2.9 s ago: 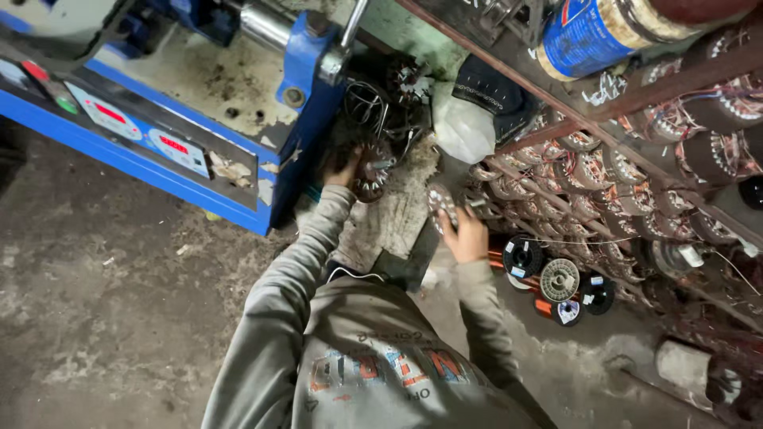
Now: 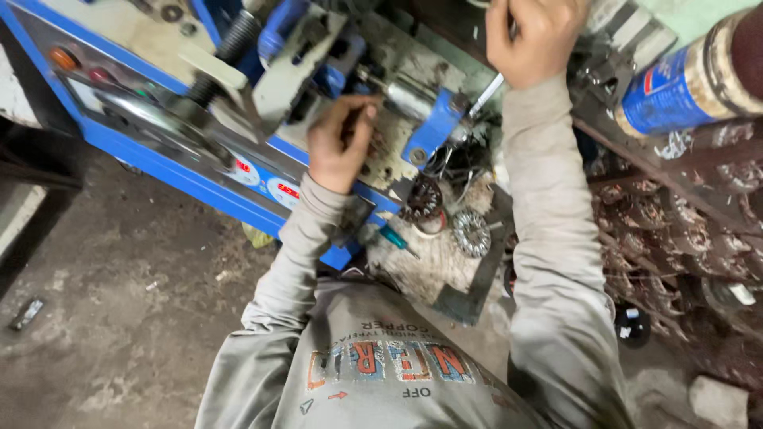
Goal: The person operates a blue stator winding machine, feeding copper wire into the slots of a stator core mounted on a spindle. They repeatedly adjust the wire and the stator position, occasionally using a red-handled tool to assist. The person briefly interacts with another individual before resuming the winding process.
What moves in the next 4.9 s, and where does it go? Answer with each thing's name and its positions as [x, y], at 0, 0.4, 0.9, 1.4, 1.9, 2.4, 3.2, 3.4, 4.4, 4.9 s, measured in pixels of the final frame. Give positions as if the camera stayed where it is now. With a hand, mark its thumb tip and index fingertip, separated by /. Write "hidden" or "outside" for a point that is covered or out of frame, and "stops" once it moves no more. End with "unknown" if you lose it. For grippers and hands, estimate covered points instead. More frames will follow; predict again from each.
red-handled metal lever: [510, 62] [533, 49] [545, 46] [544, 32] [462, 218] [516, 162] [562, 79] [566, 38] hidden hidden
left hand: [368, 111]/[370, 103] [293, 226]/[314, 212] [89, 42]/outside [370, 33]/outside [412, 26]/outside [389, 34]/outside [382, 26]/outside [377, 17]/outside [241, 203]/[240, 195] [227, 183]/[227, 183]
right hand: [506, 2]/[511, 25] outside/[510, 18] outside/[524, 9] outside [483, 295]/[461, 285] [618, 142]/[562, 178] outside outside unknown

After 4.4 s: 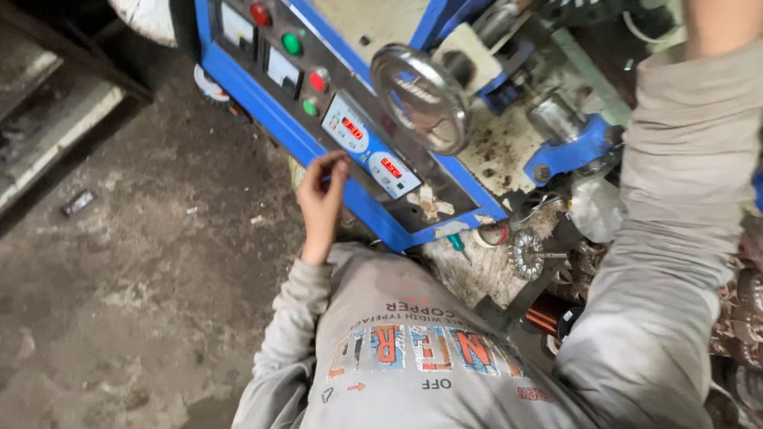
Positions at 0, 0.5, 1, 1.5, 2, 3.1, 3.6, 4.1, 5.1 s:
left hand: [344, 168]/[343, 159] [324, 143]/[319, 142] [350, 150]/[343, 149] [519, 24]/outside outside outside outside outside outside

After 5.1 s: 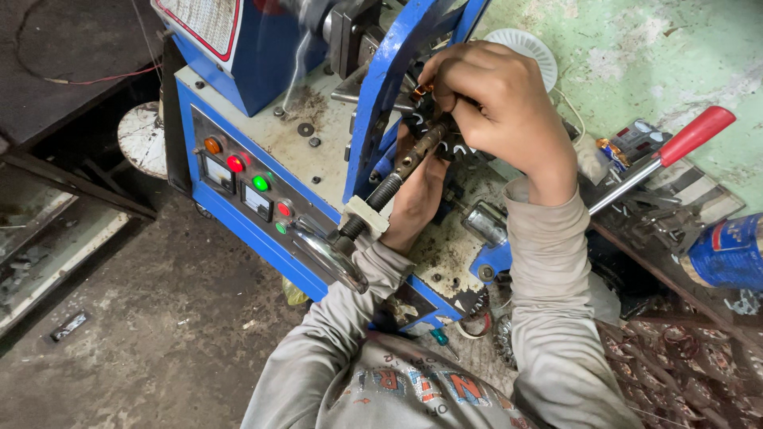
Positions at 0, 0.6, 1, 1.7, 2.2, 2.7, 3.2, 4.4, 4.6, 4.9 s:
black stator with copper coils: [460, 108] [458, 106] [457, 109] [455, 111] [456, 108] [449, 108] [443, 111] [450, 105] [449, 106] [444, 108]
left hand: [432, 139]/[421, 111] [431, 140]/[421, 112] [430, 142]/[422, 114] [436, 146]/[410, 110] stops
right hand: [460, 96]/[459, 104] [462, 95]/[460, 104] [462, 98]/[460, 107] [462, 100]/[455, 110] [459, 97]/[455, 109] [458, 97]/[449, 109] [452, 99]/[444, 110] [450, 120]/[483, 79] [475, 139]/[518, 116] [458, 157]/[489, 140]

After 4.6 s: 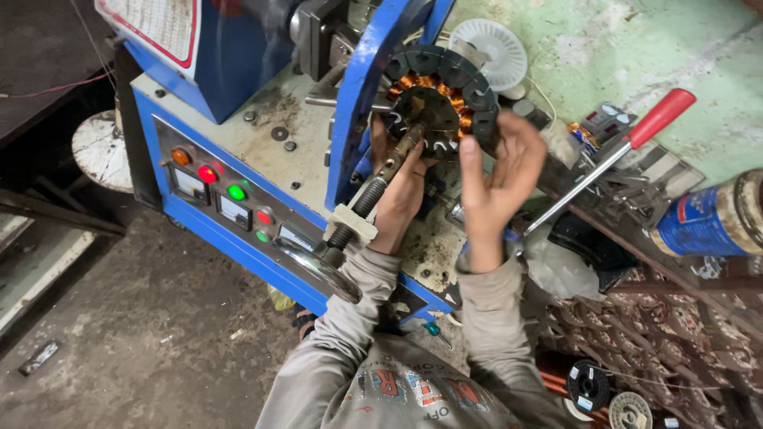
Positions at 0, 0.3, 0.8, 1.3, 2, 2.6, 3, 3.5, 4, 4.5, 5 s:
black stator with copper coils: [434, 102] [428, 105] [425, 109] [419, 109] [423, 108] [427, 106] stops
right hand: [465, 137]/[507, 111] [448, 156]/[479, 137] [455, 179]/[480, 153] [445, 184]/[467, 154] stops

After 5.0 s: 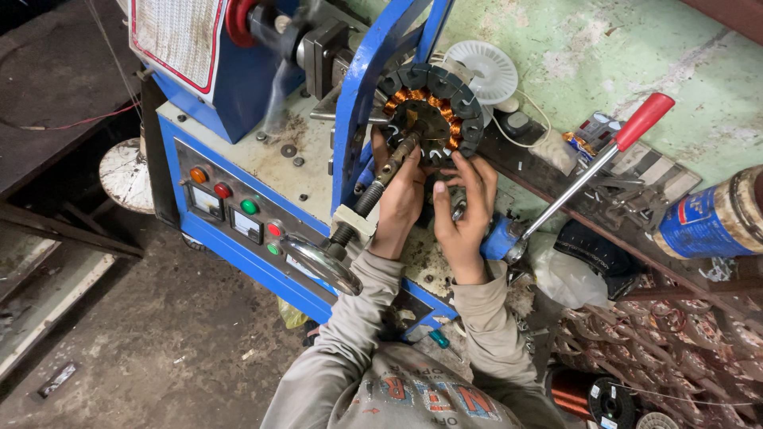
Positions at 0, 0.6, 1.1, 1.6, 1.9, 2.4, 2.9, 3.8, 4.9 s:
red-handled metal lever: [590, 173] [590, 173] [590, 173] [590, 173] [590, 173] [590, 173] [570, 180] [526, 337] [573, 228]
left hand: [415, 150]/[394, 120] [418, 150]/[390, 118] [417, 150]/[384, 117] [454, 278]/[443, 235] [280, 96]/[282, 67] [403, 250]/[399, 215] [364, 123]/[384, 100] [373, 111]/[388, 93] [381, 142]/[385, 134]
right hand: [441, 183]/[456, 155] [455, 176]/[481, 147] [425, 94]/[448, 74] [430, 109]/[456, 84] [431, 99]/[459, 76] [667, 67]/[691, 65] [651, 76]/[632, 101] outside/[531, 417] [718, 192]/[644, 210]

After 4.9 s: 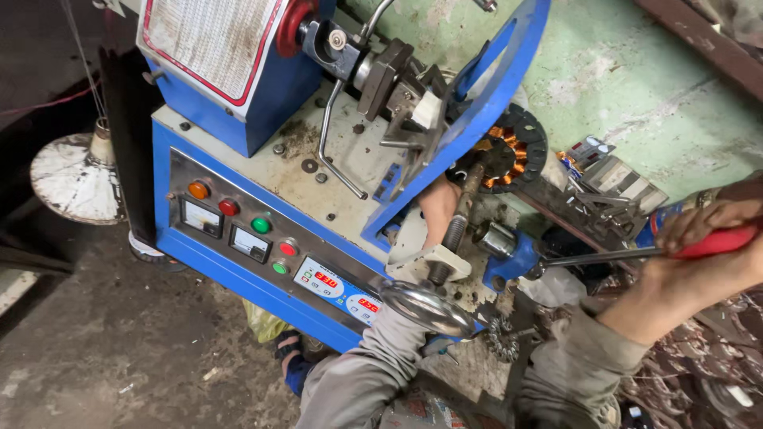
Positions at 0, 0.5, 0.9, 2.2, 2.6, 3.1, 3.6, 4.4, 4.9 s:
red-handled metal lever: [632, 253] [641, 246] [657, 247] [662, 276] [642, 222] [608, 204] [629, 214] stops
black stator with copper coils: [495, 149] [485, 152] [484, 152] [497, 156] [484, 151] [491, 152] [492, 142] [508, 154] [510, 158]
left hand: [433, 162]/[433, 153] [440, 168]/[436, 159] [426, 165]/[430, 156] [468, 193]/[444, 165] [456, 195]/[431, 163] [464, 198]/[446, 177] [430, 170]/[436, 161] [458, 174]/[449, 157] [461, 195]/[460, 180]
right hand: outside/[711, 244] [762, 204]/[717, 226] outside/[733, 236] outside/[740, 274] [742, 151]/[713, 168] [668, 132]/[672, 136] [490, 166]/[489, 144] [540, 98]/[504, 96] [511, 150]/[506, 131]

